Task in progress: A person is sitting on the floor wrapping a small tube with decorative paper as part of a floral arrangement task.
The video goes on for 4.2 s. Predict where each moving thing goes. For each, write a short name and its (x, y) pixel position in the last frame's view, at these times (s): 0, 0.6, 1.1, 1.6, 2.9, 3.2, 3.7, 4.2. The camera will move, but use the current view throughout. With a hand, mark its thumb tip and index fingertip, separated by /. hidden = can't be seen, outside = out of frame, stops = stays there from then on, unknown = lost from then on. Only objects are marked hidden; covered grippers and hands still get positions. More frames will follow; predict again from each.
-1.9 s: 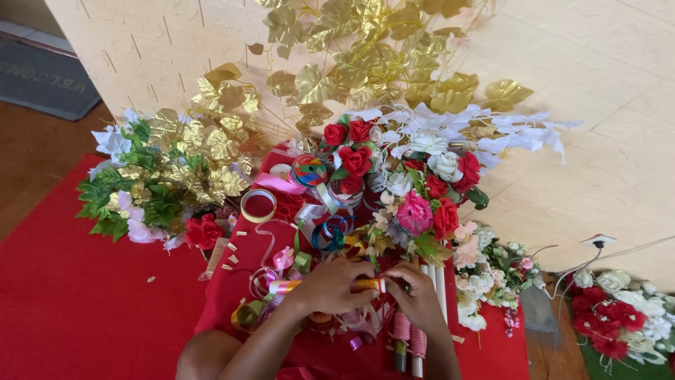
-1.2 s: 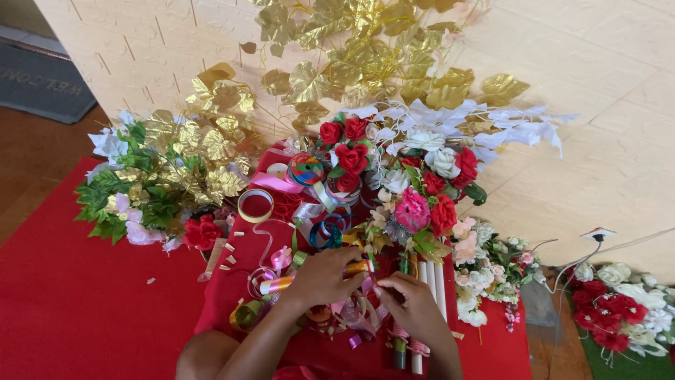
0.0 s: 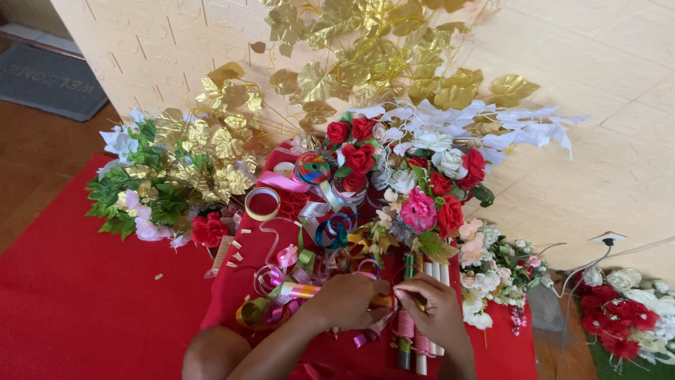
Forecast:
orange and pink striped tube: (340, 296) (343, 300) (337, 290) (327, 278) (334, 281) (342, 272) (349, 281) (343, 307)
thin red ribbon: (394, 297) (397, 299) (391, 288) (382, 283) (385, 273) (383, 270) (391, 282) (396, 305)
left hand: (386, 311)/(389, 296) (392, 318)/(388, 310) (384, 302)/(387, 290) (376, 279)/(373, 265) (382, 283)/(379, 272) (375, 271)/(372, 271) (380, 278)/(376, 281) (387, 311)/(382, 309)
right hand: (398, 293)/(394, 287) (399, 288)/(394, 282) (393, 280)/(386, 279) (387, 298)/(380, 291) (388, 270)/(377, 271) (390, 277)/(384, 285) (399, 299)/(394, 304) (404, 304)/(398, 308)

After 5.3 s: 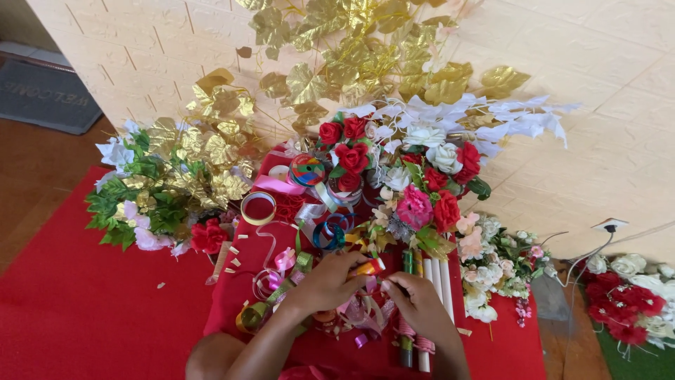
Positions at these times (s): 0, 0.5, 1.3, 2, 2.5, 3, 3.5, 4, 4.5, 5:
orange and pink striped tube: (340, 280) (334, 302) (345, 279) (341, 307) (349, 315) (341, 289) (343, 290) (342, 289) (351, 289) (350, 286)
thin red ribbon: (379, 275) (387, 297) (383, 272) (395, 300) (396, 305) (382, 271) (379, 267) (382, 261) (385, 265) (385, 280)
left hand: (372, 277)/(372, 273) (374, 309)/(377, 296) (375, 275)/(371, 273) (384, 310)/(383, 304) (390, 324)/(391, 316) (367, 272)/(373, 255) (364, 266)/(372, 251) (356, 262)/(371, 250) (374, 267)/(381, 245) (370, 285)/(375, 272)
right hand: (382, 282)/(379, 293) (391, 295)/(388, 303) (387, 283)/(380, 278) (400, 295)/(396, 296) (394, 284)/(390, 287) (389, 286)/(381, 281) (390, 284)/(383, 275) (398, 276)/(390, 272) (391, 282)/(384, 274) (391, 293)/(383, 287)

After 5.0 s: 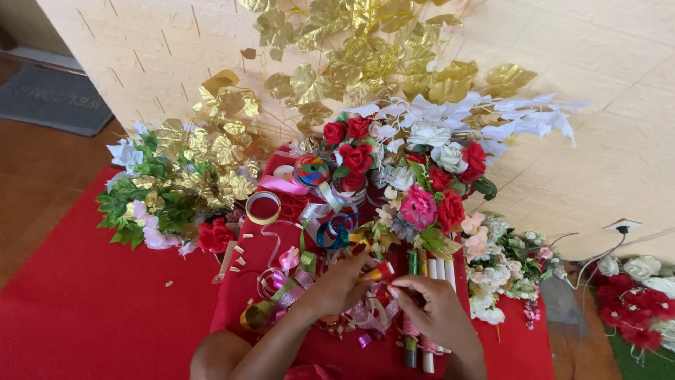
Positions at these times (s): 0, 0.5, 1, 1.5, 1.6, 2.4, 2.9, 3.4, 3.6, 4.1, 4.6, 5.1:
orange and pink striped tube: (352, 285) (351, 309) (359, 294) (355, 269) (356, 272) (350, 312) (359, 285) (356, 274) (356, 283) (357, 315) (352, 301) (348, 286)
thin red ribbon: (387, 279) (396, 302) (389, 284) (382, 265) (385, 270) (395, 302) (386, 273) (382, 268) (384, 275) (393, 302) (385, 284) (385, 265)
left hand: (372, 284)/(377, 270) (379, 316)/(386, 309) (374, 300)/(380, 283) (371, 263)/(370, 257) (374, 270)/(373, 259) (385, 324)/(386, 308) (374, 284)/(374, 260) (372, 271)/(374, 261) (376, 285)/(375, 275) (388, 316)/(382, 285) (370, 297)/(381, 268) (361, 268)/(377, 250)
right hand: (393, 291)/(385, 286) (397, 284)/(391, 282) (391, 265)/(384, 268) (389, 281)/(381, 283) (390, 284)/(381, 283) (392, 279)/(388, 287) (390, 271)/(383, 268) (385, 279)/(380, 282) (386, 282)/(381, 287) (387, 279)/(386, 287) (390, 270)/(384, 275) (398, 275)/(389, 281)

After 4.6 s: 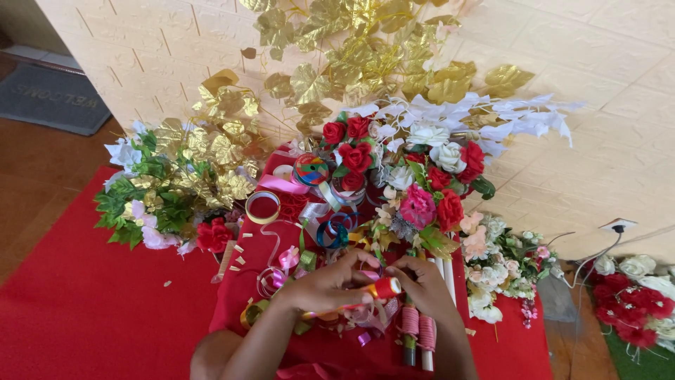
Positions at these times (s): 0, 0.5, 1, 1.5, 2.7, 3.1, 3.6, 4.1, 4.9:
orange and pink striped tube: (351, 300) (347, 285) (345, 286) (352, 280) (397, 250) (417, 245) (425, 249) (442, 316) (402, 309)
thin red ribbon: (384, 283) (384, 264) (382, 265) (381, 268) (386, 270) (384, 272) (381, 274) (379, 275) (382, 283)
left hand: (370, 296)/(380, 268) (360, 267)/(376, 249) (349, 252)/(369, 252) (370, 259)/(379, 251) (372, 262)/(368, 244) (376, 260)/(365, 244) (376, 262)/(363, 245) (384, 287)/(381, 271) (380, 288)/(380, 271)
right hand: (389, 269)/(383, 274) (397, 274)/(388, 280) (393, 280)/(386, 281) (393, 283)/(385, 285) (395, 289)/(383, 278) (388, 292)/(377, 281) (382, 295)/(368, 289) (398, 296)/(397, 279) (397, 287)/(391, 286)

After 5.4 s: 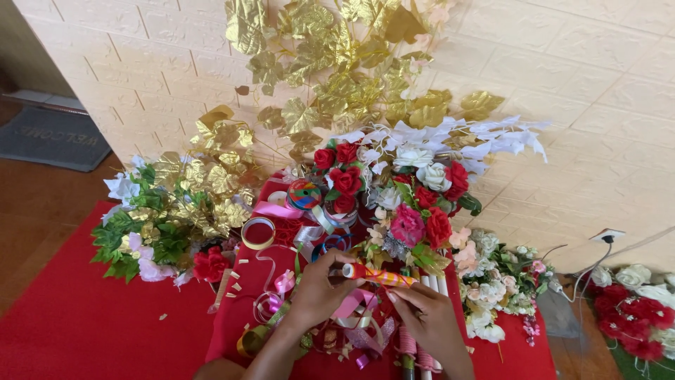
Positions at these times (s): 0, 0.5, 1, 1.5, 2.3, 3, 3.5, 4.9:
orange and pink striped tube: (381, 277) (374, 274) (377, 264) (381, 277) (371, 246) (410, 295) (387, 342) (404, 267)
thin red ribbon: (376, 283) (380, 287) (388, 281) (381, 279) (360, 285) (352, 284) (383, 305) (376, 271)
left hand: (361, 281)/(356, 264) (360, 285)/(360, 267) (358, 286)/(354, 268) (351, 290)/(346, 272) (345, 271)/(337, 253) (349, 284)/(344, 270) (363, 318)/(365, 298) (356, 271)/(348, 265)
right hand: (393, 300)/(386, 286) (395, 304)/(385, 292) (405, 300)/(402, 289) (410, 293)/(413, 288) (376, 329)/(367, 313) (360, 313)/(363, 325) (402, 295)/(392, 297) (371, 296)/(367, 283)

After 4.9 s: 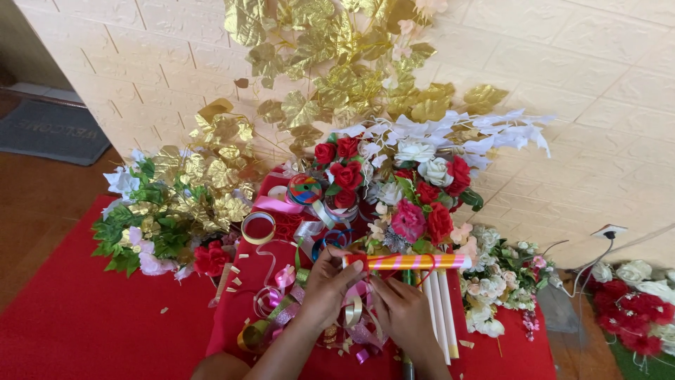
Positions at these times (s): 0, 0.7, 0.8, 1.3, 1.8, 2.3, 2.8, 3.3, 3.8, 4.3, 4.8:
orange and pink striped tube: (406, 262) (417, 272) (415, 274) (414, 273) (371, 246) (346, 221) (397, 254) (412, 273) (422, 278) (398, 346) (382, 327)
thin red ribbon: (378, 266) (377, 281) (373, 282) (372, 280) (379, 274) (371, 265) (351, 270) (357, 280) (379, 298) (383, 305) (367, 312)
left hand: (358, 266)/(350, 260) (374, 284)/(377, 266) (370, 286)/(379, 265) (376, 287)/(379, 276) (336, 264)/(339, 254) (316, 250)/(319, 240) (358, 275)/(362, 260) (367, 289)/(373, 275) (368, 288)/(371, 278) (373, 330)/(376, 312) (360, 325)/(372, 305)
right hand: (373, 291)/(368, 278) (381, 288)/(378, 280) (379, 290)/(374, 281) (376, 291)/(376, 286) (415, 275)/(415, 269) (418, 275)/(417, 265) (371, 301)/(376, 261) (379, 291)/(368, 281) (388, 290)/(382, 278) (392, 293)/(392, 299) (382, 314)/(378, 311)

